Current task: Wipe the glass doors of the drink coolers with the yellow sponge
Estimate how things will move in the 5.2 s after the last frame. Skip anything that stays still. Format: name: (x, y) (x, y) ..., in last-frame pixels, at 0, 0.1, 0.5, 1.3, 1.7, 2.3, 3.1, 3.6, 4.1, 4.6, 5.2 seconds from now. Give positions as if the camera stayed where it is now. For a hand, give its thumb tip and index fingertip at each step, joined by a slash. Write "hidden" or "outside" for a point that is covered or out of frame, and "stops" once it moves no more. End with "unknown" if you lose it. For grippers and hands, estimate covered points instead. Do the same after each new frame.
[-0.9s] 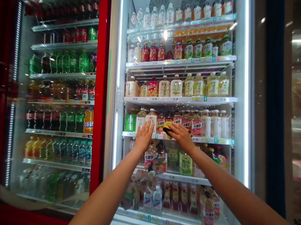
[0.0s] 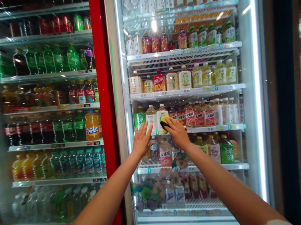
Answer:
yellow sponge with black strap: (166, 124) (173, 129) (157, 123) (152, 116) (141, 133) (134, 124) (123, 137) (122, 136) (136, 131) (149, 122) (162, 128)
left hand: (152, 142)/(152, 125) (149, 143)/(150, 126) (142, 144)/(143, 127) (132, 148)/(132, 131) (125, 151)/(127, 136) (119, 154)/(124, 141) (121, 163)/(123, 148) (121, 162)/(119, 146) (133, 151)/(128, 136) (146, 143)/(138, 130) (174, 142)/(169, 123)
right hand: (171, 129)/(164, 125) (177, 132)/(168, 130) (163, 128)/(155, 124) (153, 124)/(146, 119) (144, 135)/(138, 135) (135, 130)/(129, 127) (125, 144)/(120, 140) (125, 143)/(121, 140) (139, 140)/(133, 135) (148, 131)/(145, 121) (189, 127)/(180, 126)

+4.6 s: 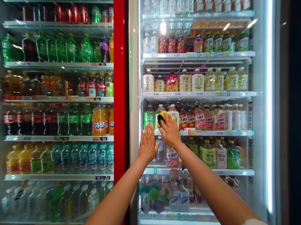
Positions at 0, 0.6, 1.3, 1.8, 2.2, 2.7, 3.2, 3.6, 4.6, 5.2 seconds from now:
yellow sponge with black strap: (163, 119) (175, 127) (180, 118) (184, 117) (197, 120) (201, 123) (208, 128) (214, 130) (232, 131) (246, 128)
left hand: (158, 141)/(153, 126) (186, 142)/(183, 123) (182, 131)/(187, 118) (186, 130)/(192, 119) (198, 131)/(205, 123) (203, 135)/(210, 124) (209, 141)/(217, 128) (216, 142)/(225, 131) (233, 141)/(245, 129) (245, 138)/(258, 128)
right hand: (161, 128)/(159, 119) (207, 127)/(195, 126) (211, 141)/(205, 131) (219, 144)/(213, 133) (221, 144)/(214, 134) (227, 145)/(219, 135) (237, 141)/(228, 131) (247, 144)/(237, 134) (265, 146)/(255, 136) (273, 144)/(264, 134)

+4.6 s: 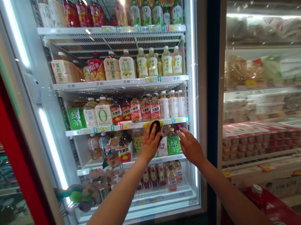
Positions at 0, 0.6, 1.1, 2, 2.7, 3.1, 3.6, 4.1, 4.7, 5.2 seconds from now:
yellow sponge with black strap: (154, 128) (168, 124) (180, 118) (198, 122) (187, 123) (185, 136) (173, 139) (158, 141) (143, 137) (146, 138)
left hand: (158, 138)/(161, 126) (169, 134)/(176, 123) (181, 129)/(189, 119) (197, 131)/(206, 123) (188, 136)/(195, 126) (183, 146)/(193, 138) (172, 149)/(180, 140) (159, 151)/(165, 141) (145, 150)/(149, 137) (147, 150)/(152, 139)
right hand: (182, 140)/(175, 131) (190, 137)/(184, 128) (198, 136)/(193, 128) (213, 141)/(206, 130) (209, 146)/(202, 133) (202, 145)/(196, 133) (193, 150)/(187, 139) (180, 152)/(172, 141) (164, 150)/(157, 139) (164, 151)/(157, 139)

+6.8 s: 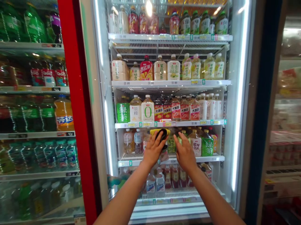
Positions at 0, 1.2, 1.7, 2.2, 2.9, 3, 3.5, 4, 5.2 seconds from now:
yellow sponge with black strap: (160, 134) (118, 138) (114, 139) (108, 143) (113, 167) (114, 161) (122, 160) (134, 154) (143, 152)
left hand: (159, 146)/(165, 136) (125, 153)/(126, 139) (120, 154)/(121, 139) (114, 159)/(114, 144) (115, 180)/(119, 165) (114, 175)/(120, 160) (122, 175)/(126, 160) (134, 169)/(139, 155) (151, 163)/(151, 150)
right hand: (181, 149)/(173, 135) (159, 155)/(152, 142) (151, 157)/(145, 144) (149, 160)/(142, 147) (140, 172)/(132, 161) (141, 172)/(132, 161) (151, 176)/(143, 166) (160, 175)/(151, 165) (191, 168)/(181, 158)

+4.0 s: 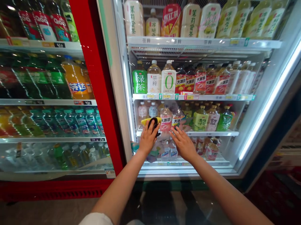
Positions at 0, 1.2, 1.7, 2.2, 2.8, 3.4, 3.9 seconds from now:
yellow sponge with black strap: (152, 123) (163, 121) (177, 115) (191, 115) (200, 115) (212, 116) (232, 113)
left hand: (153, 137)/(158, 124) (169, 132)/(173, 120) (182, 127)/(187, 115) (192, 129)/(201, 117) (203, 127)/(212, 115) (213, 127)/(226, 117) (228, 125)/(245, 115)
right hand: (179, 142)/(170, 133) (208, 138)/(200, 128) (213, 137)/(206, 127) (223, 136)/(216, 126) (234, 136)/(229, 125) (243, 136)/(237, 125) (253, 137)/(246, 126)

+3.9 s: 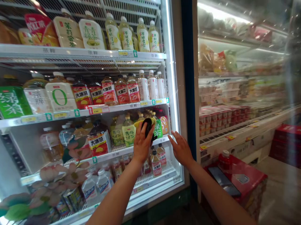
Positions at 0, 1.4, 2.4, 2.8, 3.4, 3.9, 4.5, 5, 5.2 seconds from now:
yellow sponge with black strap: (145, 126) (179, 136) (181, 141) (178, 149) (171, 145) (160, 150) (138, 153) (125, 158) (120, 178)
left hand: (149, 140)/(154, 127) (170, 147)/(176, 134) (161, 165)/(165, 152) (154, 165)/(156, 152) (139, 172)/(139, 158) (128, 180)/(129, 164) (108, 191)/(109, 173) (87, 202)/(85, 184) (82, 205)/(78, 186)
right hand: (177, 146)/(168, 135) (183, 142)/(182, 131) (184, 149)/(181, 139) (182, 156)/(178, 146) (172, 155)/(170, 143) (162, 160)/(160, 148) (142, 164)/(137, 152) (131, 171)/(123, 159) (131, 185)/(116, 177)

